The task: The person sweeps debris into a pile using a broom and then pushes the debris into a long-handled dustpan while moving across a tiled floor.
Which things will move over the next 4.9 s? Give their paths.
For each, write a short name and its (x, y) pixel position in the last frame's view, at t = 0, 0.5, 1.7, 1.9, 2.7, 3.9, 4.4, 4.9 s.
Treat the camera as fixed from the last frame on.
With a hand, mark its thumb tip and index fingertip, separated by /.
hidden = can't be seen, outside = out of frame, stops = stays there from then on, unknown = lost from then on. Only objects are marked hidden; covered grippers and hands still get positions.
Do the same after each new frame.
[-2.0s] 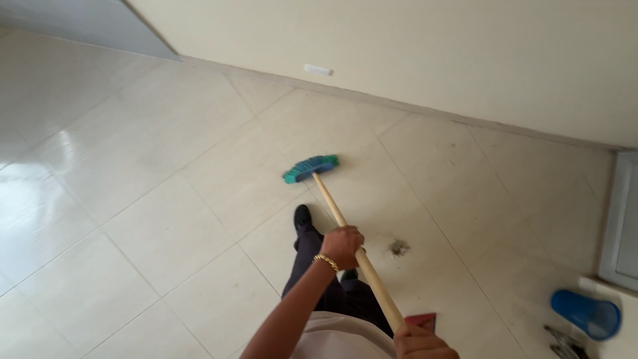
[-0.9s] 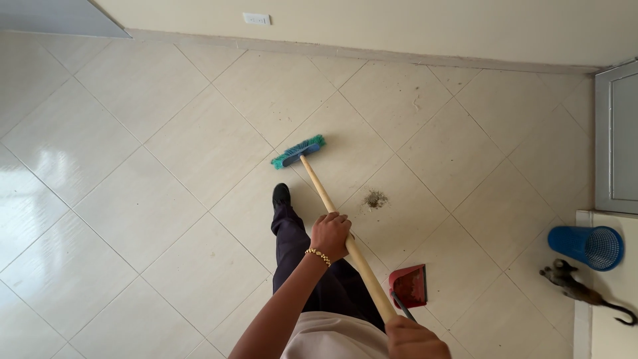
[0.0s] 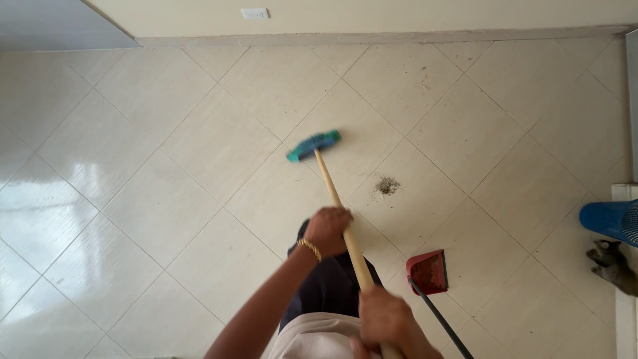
wooden-handled broom with teal bristles: (335, 197) (323, 198) (326, 214) (324, 199) (406, 275) (408, 294) (351, 245) (337, 242)
left hand: (347, 236)/(349, 221) (341, 238)/(338, 234) (336, 255)/(335, 249) (322, 239)/(326, 226) (394, 298)/(400, 286) (385, 328)/(387, 320) (345, 271)/(344, 268) (357, 275)/(348, 279)
right hand: (352, 335)/(371, 334) outside outside outside outside outside outside outside

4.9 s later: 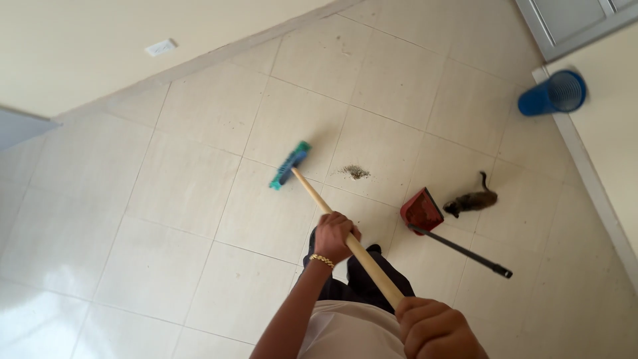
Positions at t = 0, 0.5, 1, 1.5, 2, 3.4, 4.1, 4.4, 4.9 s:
wooden-handled broom with teal bristles: (322, 203) (257, 201) (289, 182) (267, 145) (284, 146) (209, 84) (286, 97) (338, 111) (335, 121)
left hand: (354, 230)/(348, 236) (301, 215)/(297, 217) (339, 200)/(333, 203) (314, 167)/(300, 151) (330, 157)/(325, 155) (261, 117)/(254, 123) (294, 87)/(289, 94) (338, 101)/(327, 114) (333, 109)/(324, 123)
right hand: outside (328, 292)/(344, 287) (399, 259)/(416, 250) (349, 183)/(369, 168) unknown

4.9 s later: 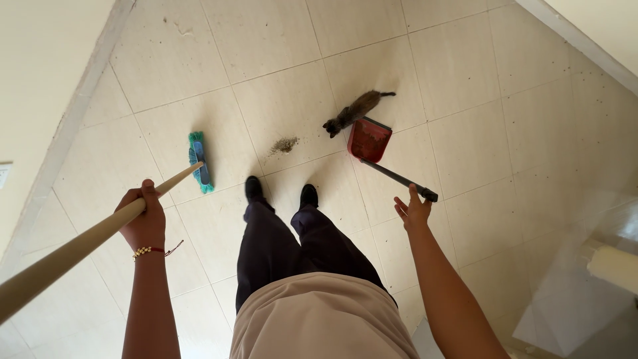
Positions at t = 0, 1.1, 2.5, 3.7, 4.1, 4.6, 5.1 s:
wooden-handled broom with teal bristles: (167, 185) (144, 179) (216, 205) (279, 179) (317, 161) (315, 184) (300, 175)
red dustpan with long black handle: (369, 141) (328, 160) (326, 125) (328, 126) (334, 124) (331, 123) (339, 122)
left hand: (150, 180)/(158, 197) (130, 177)/(141, 189) (216, 224)/(218, 228) (269, 191)/(275, 201) (304, 178)/(310, 186) (307, 217)/(310, 227) (290, 186)/(295, 193)
right hand: (411, 185)/(423, 191) (361, 165)/(362, 160) (351, 121)/(348, 118) (388, 104)/(384, 102) (387, 102)/(383, 102) (407, 97)/(403, 96) (399, 102)/(397, 101)

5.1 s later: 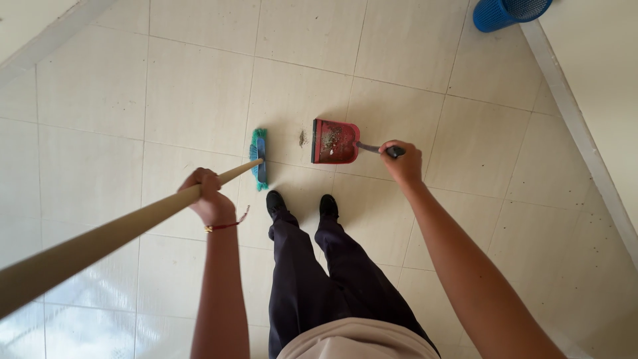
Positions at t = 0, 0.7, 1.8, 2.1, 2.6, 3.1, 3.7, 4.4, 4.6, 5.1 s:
wooden-handled broom with teal bristles: (230, 175) (310, 178) (281, 160) (303, 148) (327, 169) (300, 174) (320, 155) (365, 163) (354, 172) (316, 167)
red dustpan with long black handle: (336, 143) (345, 143) (360, 149) (364, 146) (376, 146) (372, 150) (380, 154) (384, 153) (384, 155) (389, 165)
left hand: (211, 180)/(213, 191) (295, 190)/(292, 201) (259, 162)/(267, 161) (302, 149)/(298, 155) (290, 183)/(279, 185) (235, 212)/(221, 220) (298, 170)/(289, 174) (344, 184)/(338, 186) (323, 189)/(316, 192) (253, 176)/(245, 190)
right hand: (384, 153)/(381, 152) (388, 153)/(385, 152) (407, 157)/(405, 157) (408, 161)/(406, 161) (413, 163)/(409, 163) (435, 167)/(433, 166) (434, 173)/(432, 172) (434, 177)/(431, 176) (434, 179)/(434, 178) (464, 201)/(468, 202)

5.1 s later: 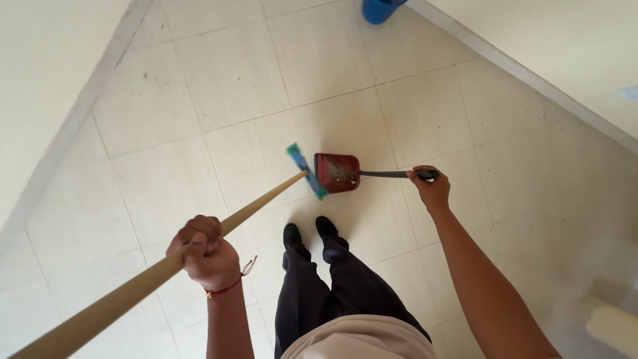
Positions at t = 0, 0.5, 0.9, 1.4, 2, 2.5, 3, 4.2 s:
wooden-handled broom with teal bristles: (251, 209) (254, 147) (342, 78) outside outside outside outside outside
red dustpan with long black handle: (338, 173) (349, 179) (364, 162) (397, 126) (429, 89) (432, 80) stops
left hand: (201, 240)/(201, 254) (234, 126)/(227, 145) (336, 29)/(318, 58) outside outside outside outside outside
right hand: (409, 172)/(414, 171) (460, 157)/(467, 156) (485, 119)/(490, 117) (525, 56)/(532, 53) outside outside outside outside

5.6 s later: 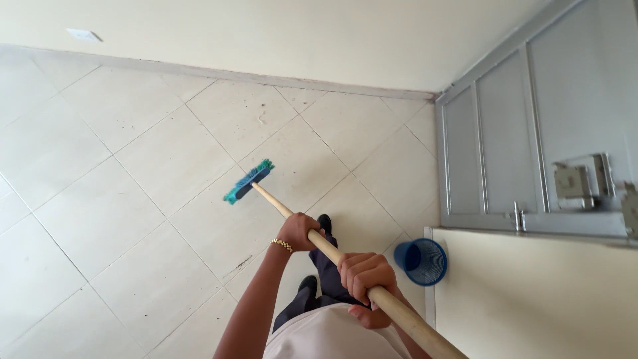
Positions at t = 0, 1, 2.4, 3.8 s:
wooden-handled broom with teal bristles: (284, 210) (202, 66) (204, 201) (119, 246)
left hand: (322, 233)/(309, 237) (235, 107)/(230, 109) (210, 247)/(203, 239) (106, 285)/(113, 279)
right hand: (350, 308)/(371, 299) (219, 80)/(228, 85) (130, 266)/(127, 275) outside

